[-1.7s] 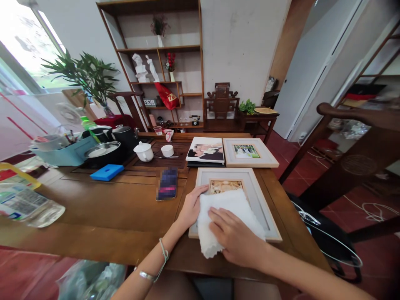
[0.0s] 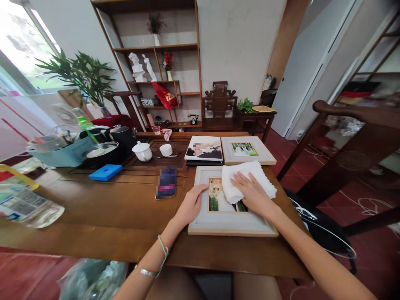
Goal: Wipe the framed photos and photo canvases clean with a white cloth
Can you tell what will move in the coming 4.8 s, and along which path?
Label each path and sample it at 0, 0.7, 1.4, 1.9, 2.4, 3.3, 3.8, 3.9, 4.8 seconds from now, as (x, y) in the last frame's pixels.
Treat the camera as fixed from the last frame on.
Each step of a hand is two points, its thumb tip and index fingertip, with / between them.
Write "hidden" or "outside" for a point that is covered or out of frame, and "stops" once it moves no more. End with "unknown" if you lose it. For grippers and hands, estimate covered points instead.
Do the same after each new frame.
white cloth: (246, 181) (255, 175) (245, 173) (231, 189) (237, 182) (234, 191) (237, 183) (234, 187) (237, 178)
right hand: (248, 197)/(230, 181) (255, 187)/(239, 173) (244, 186)/(230, 173) (243, 201)/(220, 194) (241, 196)/(222, 184) (247, 203)/(223, 199) (245, 197)/(223, 188) (244, 200)/(221, 194) (241, 190)/(223, 182)

